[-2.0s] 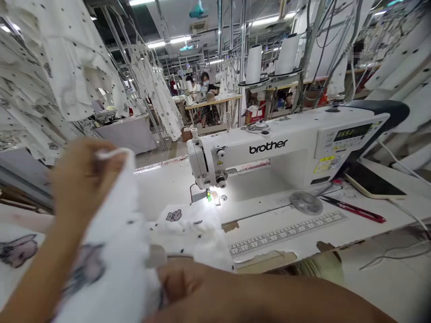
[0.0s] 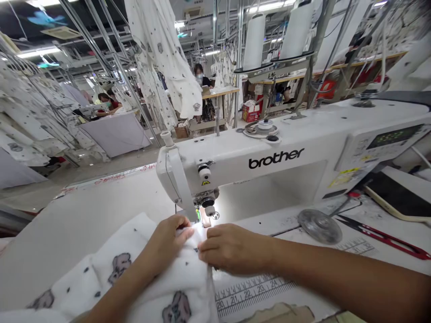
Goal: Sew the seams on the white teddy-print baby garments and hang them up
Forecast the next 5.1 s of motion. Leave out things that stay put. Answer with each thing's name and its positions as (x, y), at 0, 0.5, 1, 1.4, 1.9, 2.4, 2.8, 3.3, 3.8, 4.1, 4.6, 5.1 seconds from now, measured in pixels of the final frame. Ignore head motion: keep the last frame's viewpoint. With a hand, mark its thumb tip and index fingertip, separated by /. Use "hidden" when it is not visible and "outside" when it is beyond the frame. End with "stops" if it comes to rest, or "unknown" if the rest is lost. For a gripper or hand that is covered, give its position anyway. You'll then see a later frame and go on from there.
large white teddy-print garment: (158, 283) (159, 290) (161, 290) (159, 290) (157, 287) (156, 283) (130, 286) (130, 281) (124, 277) (127, 266) (126, 275) (128, 273)
left hand: (191, 226)/(187, 233) (193, 225)/(190, 234) (190, 226)/(186, 229) (190, 223)/(188, 227) (187, 219)/(188, 222) (190, 219)/(188, 220) (194, 279)/(207, 267) (195, 272)/(207, 262) (196, 240)/(207, 237) (196, 255)/(203, 234) (177, 224)/(180, 228) (185, 240)/(193, 236)
right hand: (207, 256)/(204, 258) (210, 257)/(210, 256) (205, 253)/(207, 245) (206, 248)/(210, 243) (204, 236)/(201, 230) (207, 237)/(206, 229) (222, 321)/(227, 307) (216, 311)/(228, 309) (212, 269)/(218, 271) (213, 265)/(217, 266) (208, 245)/(207, 241) (207, 245)/(202, 240)

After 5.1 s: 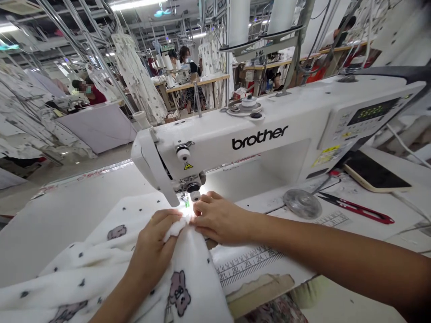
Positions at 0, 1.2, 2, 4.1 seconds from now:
large white teddy-print garment: (114, 265) (128, 261) (118, 256) outside
left hand: (174, 228)/(183, 224) (184, 236)/(196, 230) (176, 226)/(191, 214) outside
right hand: (196, 230)/(192, 226) (206, 235)/(206, 237) (200, 222)/(193, 215) outside

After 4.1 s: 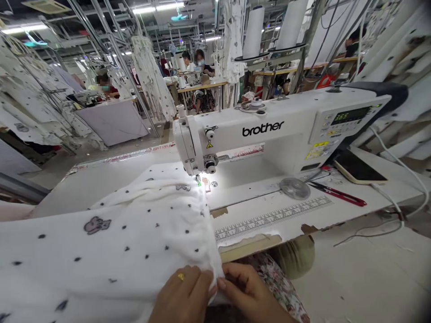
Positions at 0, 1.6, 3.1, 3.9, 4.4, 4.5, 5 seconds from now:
large white teddy-print garment: (121, 247) (136, 227) (145, 208) (145, 205) (149, 204) stops
right hand: (217, 286)/(208, 287) (215, 265)/(219, 268) (216, 259)/(224, 255) (215, 240)/(221, 241) stops

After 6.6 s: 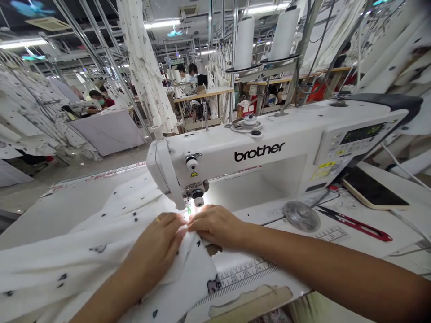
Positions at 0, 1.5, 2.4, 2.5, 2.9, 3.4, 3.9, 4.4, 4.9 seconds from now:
large white teddy-print garment: (104, 247) (110, 245) (109, 240) (107, 241) (108, 241) (103, 241) (98, 239) (98, 240) (93, 241)
left hand: (183, 231)/(188, 227) (185, 238)/(195, 235) (177, 230)/(193, 223) (176, 227)/(192, 220) (180, 231)/(193, 223) (174, 229)/(186, 222) (186, 232)/(194, 231) (184, 236)/(192, 236) (184, 230)/(192, 228)
right hand: (194, 227)/(188, 232) (207, 239)/(203, 243) (198, 229)/(195, 224) (197, 229)/(194, 221) (200, 228)/(195, 221) (204, 237)/(198, 233) (203, 253)/(202, 248) (203, 249)/(201, 244) (203, 240)/(198, 234)

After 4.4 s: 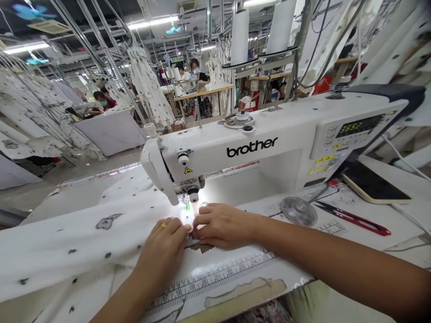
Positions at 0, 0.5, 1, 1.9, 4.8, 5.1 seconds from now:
large white teddy-print garment: (98, 235) (91, 236) (94, 236) (72, 236) hidden hidden
left hand: (181, 231)/(189, 232) (182, 226)/(189, 224) (187, 227)/(195, 228) (173, 221)/(188, 210) unknown
right hand: (199, 244)/(198, 240) (200, 236)/(195, 230) (200, 232)/(197, 229) (196, 222)/(194, 213) unknown

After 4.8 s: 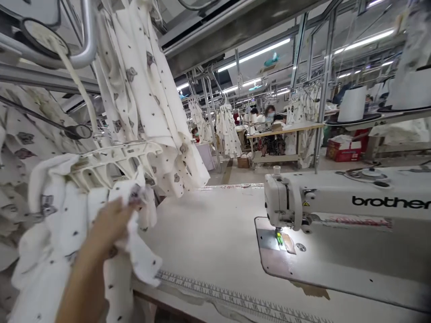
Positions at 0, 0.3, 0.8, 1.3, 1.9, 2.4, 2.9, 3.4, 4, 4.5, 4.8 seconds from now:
small white teddy-print fabric piece: hidden (226, 189) (274, 254) (243, 276) (236, 236) (245, 247) (249, 242) (251, 235) (249, 235) (249, 232) (246, 232)

